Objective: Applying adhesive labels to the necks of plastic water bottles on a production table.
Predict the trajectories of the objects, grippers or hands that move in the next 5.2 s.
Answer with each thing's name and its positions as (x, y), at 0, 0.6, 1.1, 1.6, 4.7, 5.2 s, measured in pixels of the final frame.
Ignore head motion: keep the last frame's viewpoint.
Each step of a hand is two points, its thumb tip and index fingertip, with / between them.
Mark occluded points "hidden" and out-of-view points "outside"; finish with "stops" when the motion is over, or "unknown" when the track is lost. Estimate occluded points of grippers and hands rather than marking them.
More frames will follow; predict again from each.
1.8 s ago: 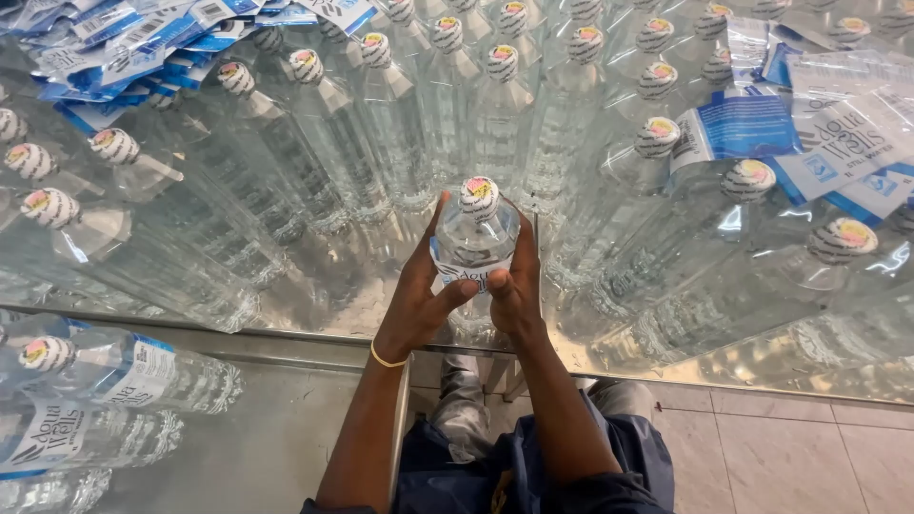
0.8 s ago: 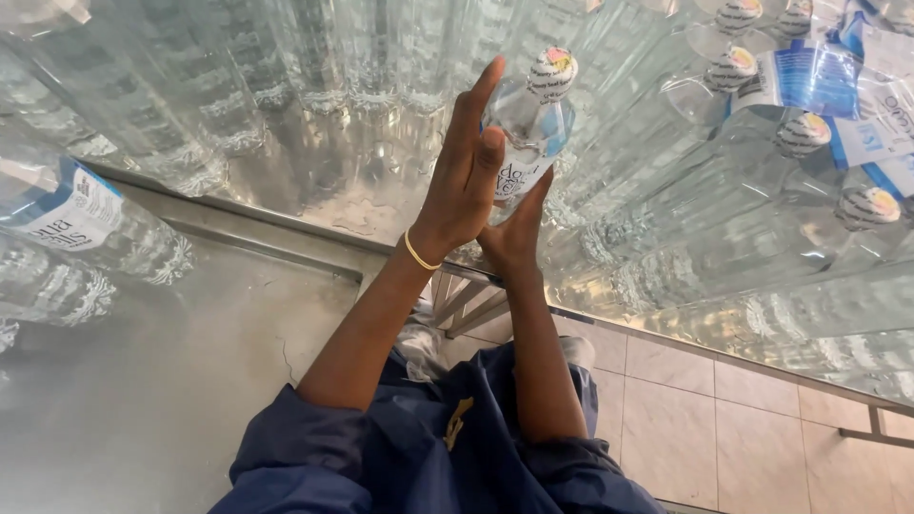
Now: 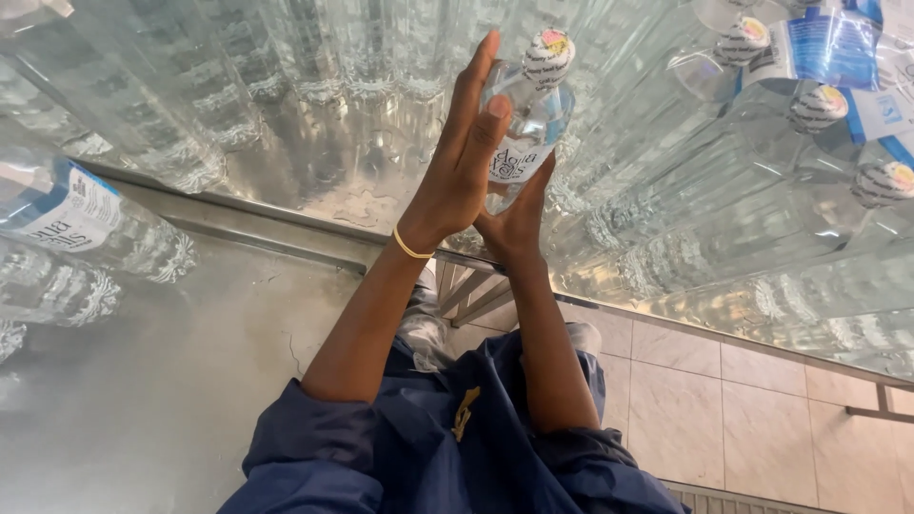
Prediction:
clear capped water bottle: (757, 236) (757, 236) (757, 236) (757, 236) (538, 146) (540, 190)
left hand: (499, 107)/(490, 38) (444, 128)/(461, 34) (499, 137)/(492, 64) (513, 205)/(458, 77) unknown
right hand: (462, 189)/(535, 130) (462, 187)/(538, 131) (463, 188)/(533, 134) (462, 210)/(530, 156) (491, 190)/(586, 156) (505, 181)/(590, 150)

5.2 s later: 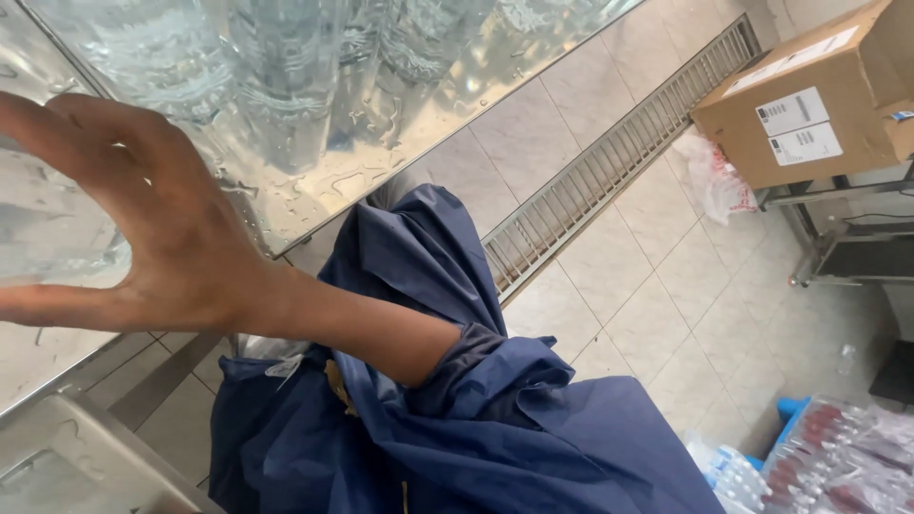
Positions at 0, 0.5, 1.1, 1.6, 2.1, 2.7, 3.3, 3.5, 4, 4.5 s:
clear capped water bottle: (50, 214) (77, 209) outside outside hidden hidden hidden hidden hidden hidden
right hand: outside/(10, 61) (8, 243)/(30, 60) outside outside (285, 204)/(325, 109) unknown

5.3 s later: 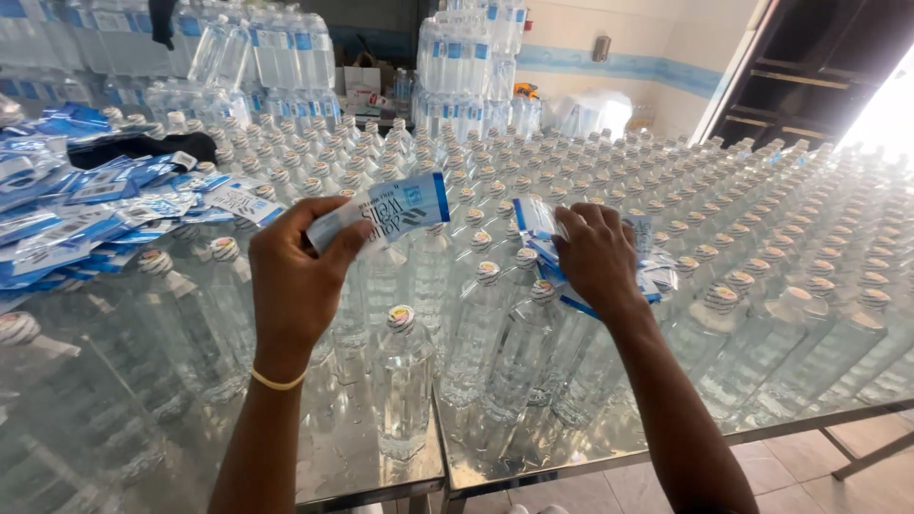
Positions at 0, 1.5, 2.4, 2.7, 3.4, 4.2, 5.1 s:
blue and white label sleeve: (383, 214) (491, 449) (490, 455) (484, 442) (497, 432) (507, 434) (366, 324)
blue and white label sleeve: (550, 224) (526, 256) stops
left hand: (368, 228)/(354, 208) (499, 421)/(468, 442) (489, 466)/(464, 477) (479, 422)/(482, 428) (477, 416)/(484, 421) (486, 462)/(513, 411) (327, 333)/(320, 307)
right hand: (551, 236)/(554, 213) (528, 433)/(507, 447) (516, 437)/(509, 431) (524, 445)/(519, 425) (489, 438)/(500, 423) (548, 444)/(535, 442) (375, 318)/(387, 322)

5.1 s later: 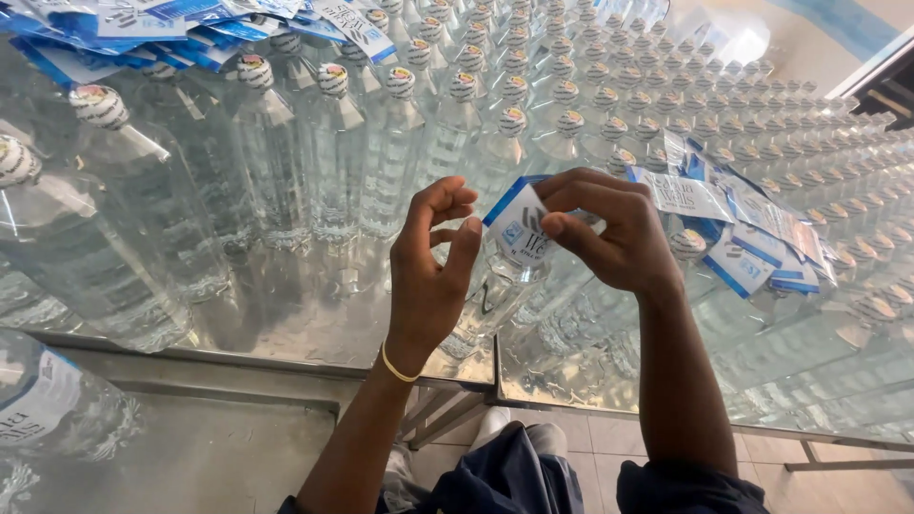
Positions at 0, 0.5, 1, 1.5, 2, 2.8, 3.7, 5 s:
blue and white label sleeve: (520, 223) (518, 244) (530, 251) (531, 257) (533, 252) (534, 250) (526, 254) (526, 259)
left hand: (474, 219)/(463, 185) (525, 262)/(497, 186) (526, 282)/(504, 190) (529, 285)/(517, 193) (530, 285)/(519, 198) (523, 281)/(515, 205) (523, 288)/(511, 213) (534, 298)/(515, 220)
right hand: (541, 220)/(539, 227) (541, 247)/(526, 216) (538, 308)/(594, 209) (529, 301)/(575, 219) (532, 293)/(561, 221) (540, 286)/(550, 229) (530, 292)/(550, 228) (543, 289)/(522, 255)

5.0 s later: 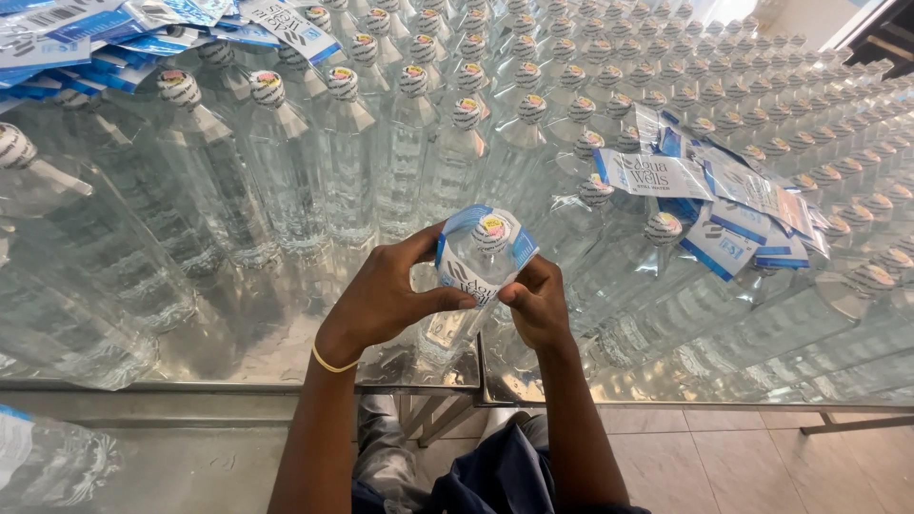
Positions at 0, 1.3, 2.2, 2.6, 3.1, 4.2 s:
blue and white label sleeve: (481, 260) (481, 268) (476, 268) (476, 271) (475, 272) (473, 279)
left hand: (482, 306)/(464, 221) (473, 311)/(462, 247) (474, 313)/(462, 214) (472, 314)/(461, 214) (470, 311)/(463, 221) (466, 312)/(462, 227)
right hand: (504, 290)/(485, 253) (503, 296)/(483, 259) (474, 311)/(527, 225) (497, 309)/(517, 230) (499, 300)/(492, 254) (500, 304)/(491, 253)

